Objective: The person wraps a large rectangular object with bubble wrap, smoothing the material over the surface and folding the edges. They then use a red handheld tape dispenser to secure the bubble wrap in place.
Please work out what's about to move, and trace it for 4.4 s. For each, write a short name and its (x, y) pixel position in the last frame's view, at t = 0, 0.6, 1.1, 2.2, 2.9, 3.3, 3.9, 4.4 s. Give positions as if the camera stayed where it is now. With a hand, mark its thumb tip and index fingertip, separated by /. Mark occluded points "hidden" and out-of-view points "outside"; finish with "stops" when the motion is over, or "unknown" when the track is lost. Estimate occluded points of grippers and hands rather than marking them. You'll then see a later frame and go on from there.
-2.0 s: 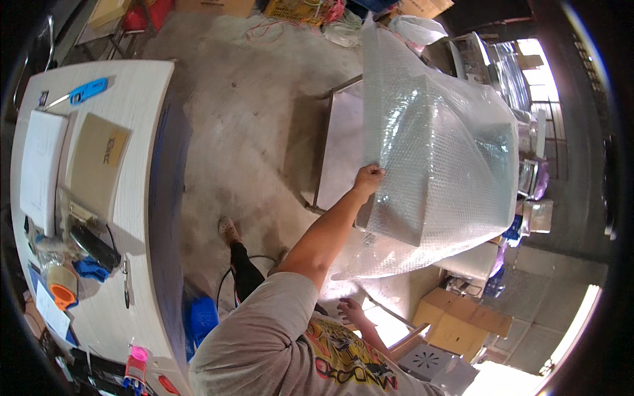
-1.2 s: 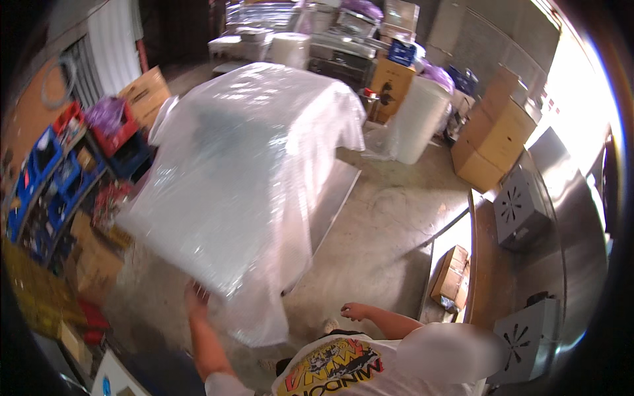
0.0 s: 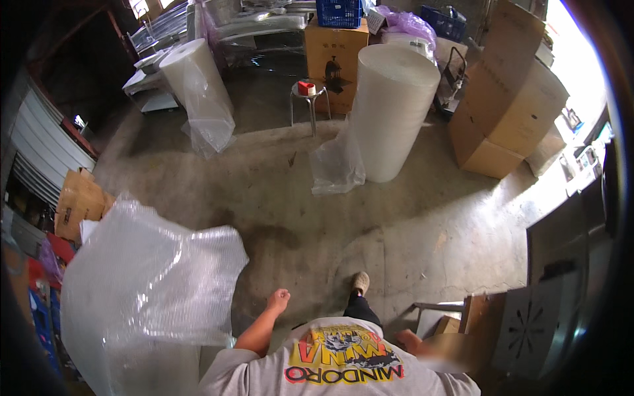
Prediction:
red tape dispenser: (306, 88) (306, 88) (306, 88) (272, 173) (343, 330) outside outside outside
left hand: (290, 296)/(288, 295) (290, 214)/(289, 219) (267, 210)/(267, 215) (274, 94)/(274, 96) (285, 271)/(285, 273) outside outside unknown
right hand: (388, 330)/(389, 336) (347, 150)/(347, 152) (304, 110)/(312, 106) (278, 169)/(274, 174) (346, 324)/(349, 324) outside outside outside

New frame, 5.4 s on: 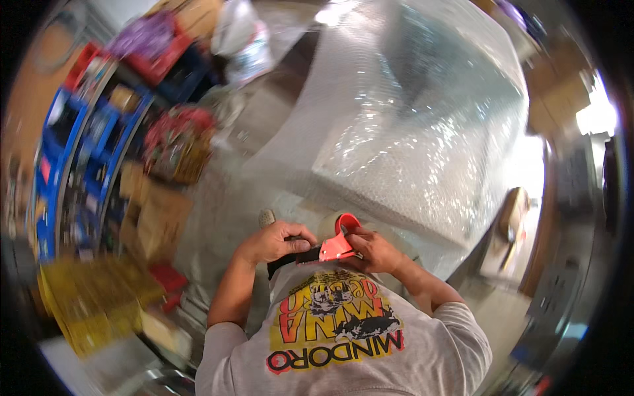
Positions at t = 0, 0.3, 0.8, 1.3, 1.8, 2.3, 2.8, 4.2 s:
large bubble wrap sheet: (411, 119) (411, 119) (411, 119) (411, 119) (411, 119) (411, 119) (411, 119) (386, 119)
red tape dispenser: (338, 243) (312, 230) (313, 269) (348, 254) (384, 239) (378, 226) (364, 232) (364, 229)
left hand: (312, 249)/(316, 245) (308, 207)/(314, 204) (325, 247)/(330, 248) (368, 226)/(364, 222) (419, 171)/(417, 161) (385, 224)/(415, 209) (380, 205)/(415, 197) (358, 193)/(356, 193)
right hand: (345, 261)/(348, 245) (304, 254)/(318, 248) (299, 287)/(311, 282) (334, 272)/(342, 259) (373, 253)/(378, 240) (368, 239)/(371, 230) (352, 247)/(357, 240) (354, 242)/(359, 237)

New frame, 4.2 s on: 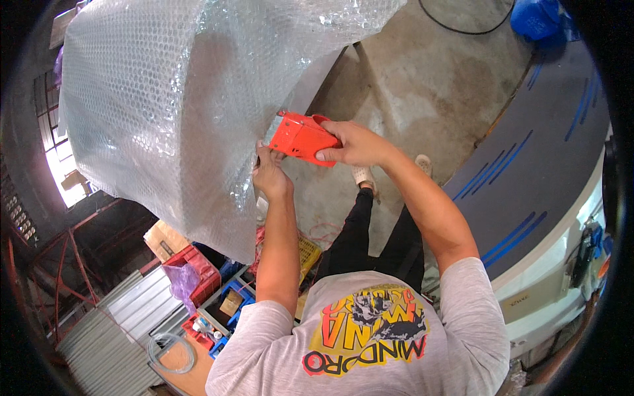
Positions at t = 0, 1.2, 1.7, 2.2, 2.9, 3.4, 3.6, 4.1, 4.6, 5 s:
large bubble wrap sheet: (193, 104) (204, 82) (198, 87) (200, 83) (206, 77) (204, 81) (200, 85) (208, 86) (201, 77) (207, 95)
red tape dispenser: (303, 138) (287, 129) (323, 135) (323, 127) (311, 119) (322, 124) (327, 124) (333, 124) (318, 119) (328, 119)
left hand: (260, 143)/(268, 140) (240, 154)/(251, 121) (239, 155)/(251, 122) (239, 156)/(255, 122) (270, 155)/(282, 123) (265, 143)/(284, 113) (266, 145)/(285, 114) (268, 144)/(286, 114) (301, 151)/(299, 118) (284, 135)/(292, 111)
right hand: (321, 157)/(323, 141) (305, 145)/(304, 130) (338, 152)/(339, 138) (334, 140)/(338, 130) (321, 130)/(324, 121) (335, 137)/(335, 126) (341, 136)/(339, 124) (348, 136)/(347, 125) (326, 129)/(327, 120) (324, 129)/(329, 126)

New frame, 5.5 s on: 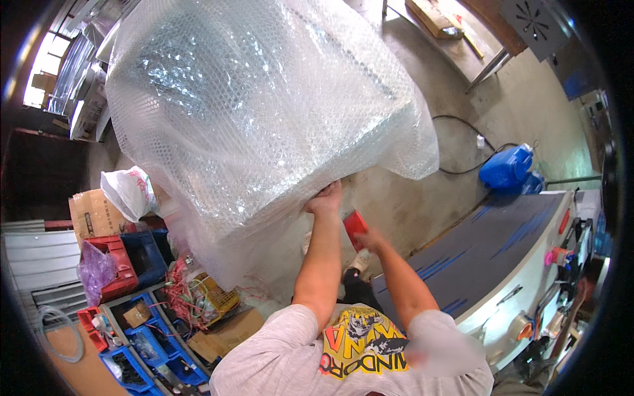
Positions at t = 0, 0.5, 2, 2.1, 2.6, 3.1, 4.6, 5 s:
large bubble wrap sheet: (258, 119) (255, 105) (220, 71) (220, 71) (220, 71) (220, 71) (216, 34) (204, 24)
red tape dispenser: (356, 229) (446, 225) outside outside outside (181, 24) (137, 58) (137, 58)
left hand: (300, 192)/(314, 172) (295, 196)/(304, 176) (333, 12)/(333, 20) (319, 1)/(319, 8) outside outside/(201, 0) outside outside
right hand: (353, 236)/(359, 237) (447, 226)/(445, 230) outside outside outside (184, 15)/(183, 20) (162, 24)/(163, 27) (167, 16)/(170, 18)

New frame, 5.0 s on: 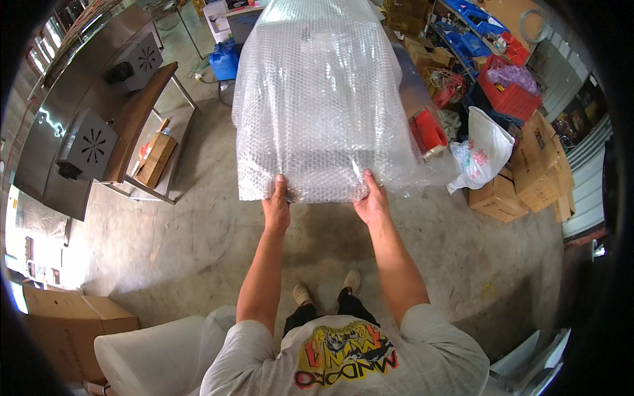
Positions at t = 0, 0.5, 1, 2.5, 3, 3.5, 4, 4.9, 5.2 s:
large bubble wrap sheet: (322, 109) (327, 107) (328, 126) (325, 114) (321, 105) (312, 101) (326, 110) stops
red tape dispenser: (428, 133) (428, 133) (428, 133) (428, 125) (465, 140) (385, 190) (347, 264) (334, 225) (333, 199)
left hand: (278, 177)/(280, 173) (279, 183)/(278, 175) (292, 180)/(287, 178) (295, 267)/(294, 265) (307, 192)/(310, 198) (326, 186)/(331, 195) (308, 218)/(324, 228) (329, 158)/(328, 156) (331, 131)/(334, 124)
right hand: (368, 171)/(364, 169) (378, 182)/(378, 173) (363, 177)/(365, 177) (424, 137)/(436, 136) (472, 151)/(466, 145) (415, 207)/(410, 190) (348, 285)/(355, 266) (332, 241)/(332, 235) (331, 217)/(331, 212)

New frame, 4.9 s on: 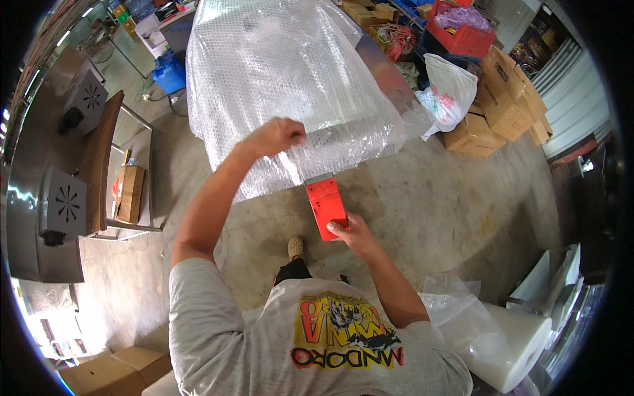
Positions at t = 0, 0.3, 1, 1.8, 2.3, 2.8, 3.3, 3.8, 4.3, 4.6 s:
large bubble wrap sheet: (287, 89) (287, 89) (288, 119) (285, 137) (284, 140) (280, 142) (281, 134) (286, 118) (273, 104) (272, 106)
red tape dispenser: (327, 207) (318, 182) (322, 184) (322, 204) (317, 201) (319, 203) (322, 221) (322, 224) (317, 217) (318, 215)
left hand: (303, 142)/(301, 141) (297, 115)/(298, 106) (293, 168)/(294, 168) (296, 166)/(297, 167) (295, 162)/(297, 165) (292, 165)/(295, 168) (295, 170)/(295, 170) (285, 189)/(298, 172) (283, 166)/(298, 150) (278, 161)/(296, 150)
right hand: (330, 223)/(327, 216) (321, 199)/(320, 194) (325, 200)/(322, 194) (323, 216)/(321, 211) (319, 214)/(316, 211) (321, 216)/(319, 211) (324, 233)/(323, 230) (323, 238)/(322, 234) (319, 230)/(319, 228) (319, 228)/(319, 224)

